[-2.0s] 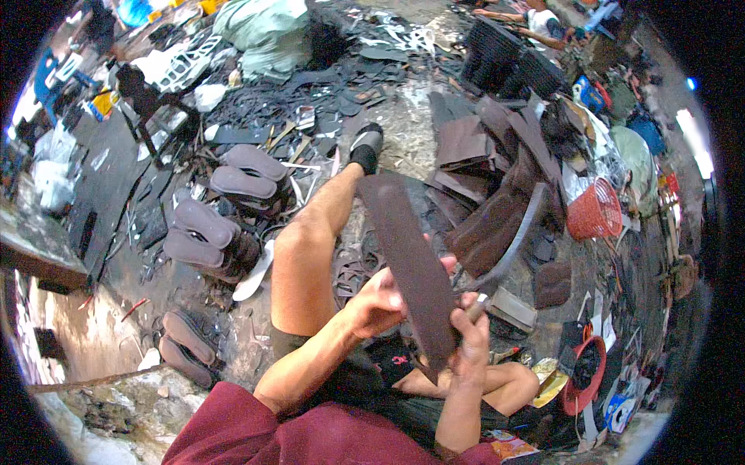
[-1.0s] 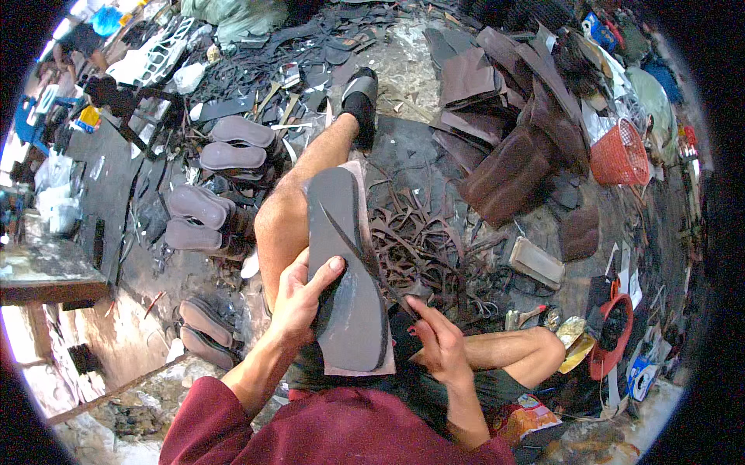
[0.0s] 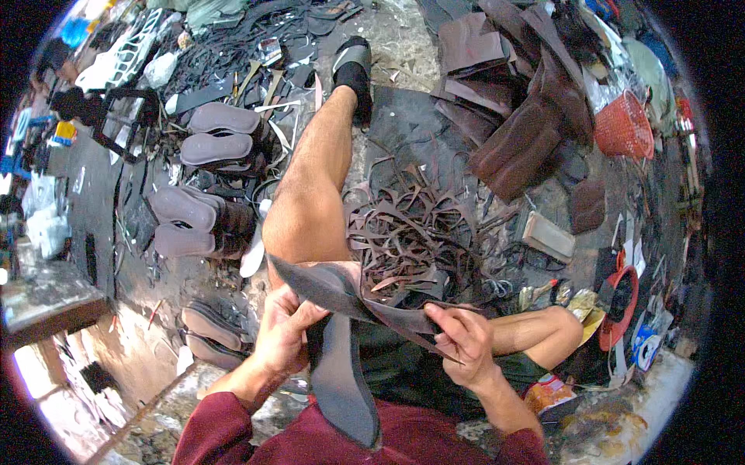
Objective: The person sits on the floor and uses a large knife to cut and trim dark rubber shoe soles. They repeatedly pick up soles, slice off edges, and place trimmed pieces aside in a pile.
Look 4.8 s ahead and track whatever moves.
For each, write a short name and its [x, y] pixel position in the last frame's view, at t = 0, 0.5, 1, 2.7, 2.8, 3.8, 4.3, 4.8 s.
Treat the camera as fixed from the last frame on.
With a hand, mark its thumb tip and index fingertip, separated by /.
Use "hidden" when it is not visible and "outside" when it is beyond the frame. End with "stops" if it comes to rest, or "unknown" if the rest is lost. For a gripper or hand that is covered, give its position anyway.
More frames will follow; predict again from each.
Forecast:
large curved knife: [355, 306] [333, 288] [367, 270] [369, 188] [363, 180] [324, 313] [543, 184] [443, 318]
dark rubber shoe sole: [341, 355] [332, 352] [357, 359] [353, 273] [352, 272] [373, 375] [407, 242] [366, 260]
left hand: [322, 302]/[328, 277] [324, 297]/[333, 281] [361, 309]/[374, 289] [398, 337]/[376, 292] [397, 340]/[373, 293] [387, 346]/[391, 319] [433, 305]/[443, 251] [407, 299]/[414, 267]
right hand: [427, 338]/[424, 310] [421, 330]/[408, 299] [422, 266]/[388, 253] [430, 260]/[426, 226] [426, 255]/[422, 220] [434, 322]/[408, 288] [504, 337]/[518, 295] [485, 373]/[511, 334]

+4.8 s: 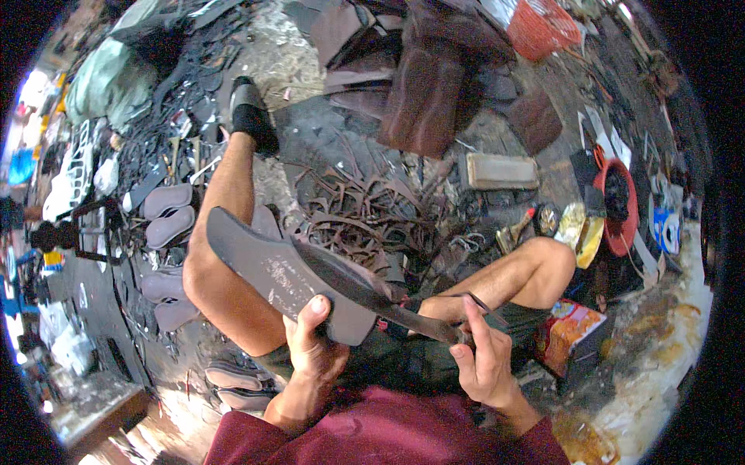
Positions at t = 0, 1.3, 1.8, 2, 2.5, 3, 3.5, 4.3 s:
large curved knife: [378, 305] [501, 102] [454, 126] [641, 68] [485, 154] [475, 163] [523, 163] [490, 229]
dark rubber shoe sole: [289, 277] [179, 317] [181, 306] [173, 315] stops
dark rubber shoe sole: [438, 105] [438, 105] [438, 105] [438, 105] [438, 105] [375, 153] [354, 176] [260, 251]
rubber sole on brown backing: [405, 99] [405, 99] [405, 99] [405, 99] [405, 99] [398, 162] [382, 189] [320, 159]
left hand: [315, 302]/[332, 267] [167, 334]/[157, 341] [171, 313]/[168, 330] [147, 319]/[139, 328] [356, 128]/[336, 96] [392, 216]/[403, 198] [355, 199]/[321, 173] [275, 236]/[240, 213]
right hand: [449, 347]/[466, 296] [445, 192]/[454, 180] [502, 191]/[502, 159] [629, 157]/[627, 133] [487, 188]/[489, 193] [479, 206]/[482, 210] [514, 201]/[534, 184] [516, 332]/[520, 306]

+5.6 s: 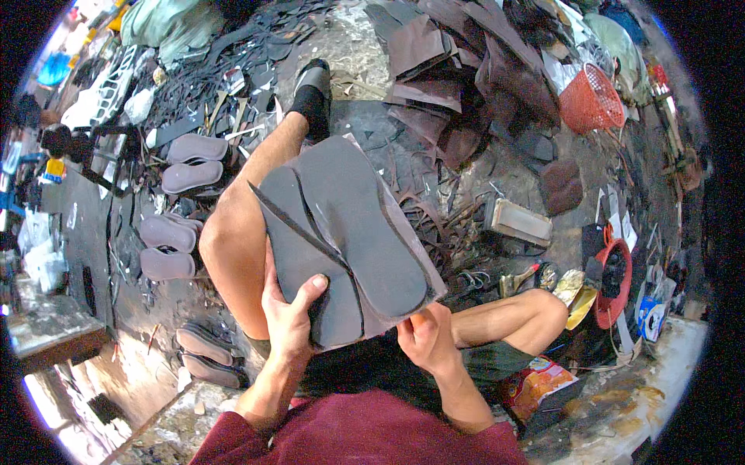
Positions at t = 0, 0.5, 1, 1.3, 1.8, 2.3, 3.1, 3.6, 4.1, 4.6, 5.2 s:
large curved knife: [314, 241] [289, 185] [392, 167] [369, 293] [323, 304] [302, 304] [353, 301] [375, 336] [281, 200] [225, 246] [274, 304]
dark rubber shoe sole: [309, 256] [317, 255] [351, 291] [296, 374] [296, 360] [322, 368] [334, 275] [290, 265] [300, 273] [300, 332] [308, 348]
rubber sole on brown backing: [372, 227] [379, 226] [403, 195] stops
left hand: [328, 279]/[280, 236] [335, 283]/[289, 240] [345, 305]/[311, 245] [281, 300]/[302, 281] [301, 315]/[312, 296] [332, 346]/[341, 315] [339, 303]/[349, 289] [291, 280]/[320, 277] [332, 309]/[326, 281] [264, 296]/[273, 272] [312, 327]/[317, 313]
right hand: [391, 319]/[395, 304] [342, 253]/[356, 220] [368, 326]/[392, 253] [418, 346]/[417, 325] [403, 334]/[391, 313] [375, 291]/[346, 279] [437, 351]/[431, 330] [452, 383]/[446, 366] [358, 278]/[350, 248] [351, 311]/[331, 278] [393, 314]/[359, 284]

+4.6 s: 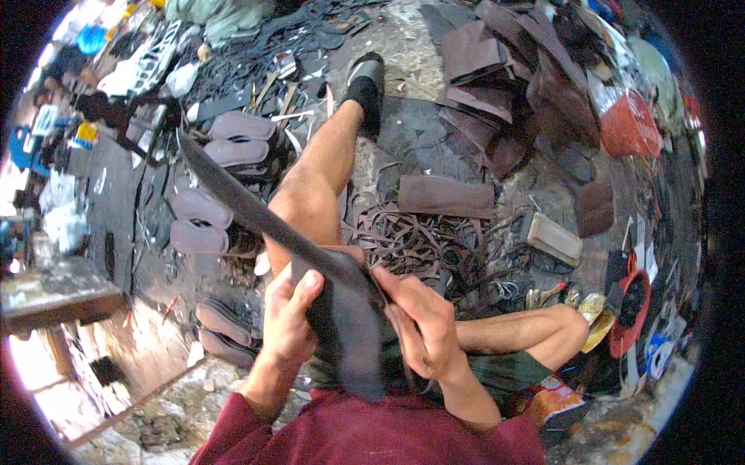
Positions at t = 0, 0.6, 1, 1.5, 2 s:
large curved knife: [274, 227] [318, 292] [305, 315] [561, 233] [571, 182]
dark rubber shoe sole: [347, 323] [351, 342] [367, 355] [358, 281] [187, 189]
left hand: [311, 283]/[320, 259] [357, 319]/[362, 305] [378, 332]/[393, 320] [291, 190]/[344, 166] [216, 182]/[188, 193]
right hand: [395, 307]/[382, 272] [437, 314]/[409, 281] [421, 283]/[382, 250] [431, 337]/[437, 324] [530, 245]/[535, 235]

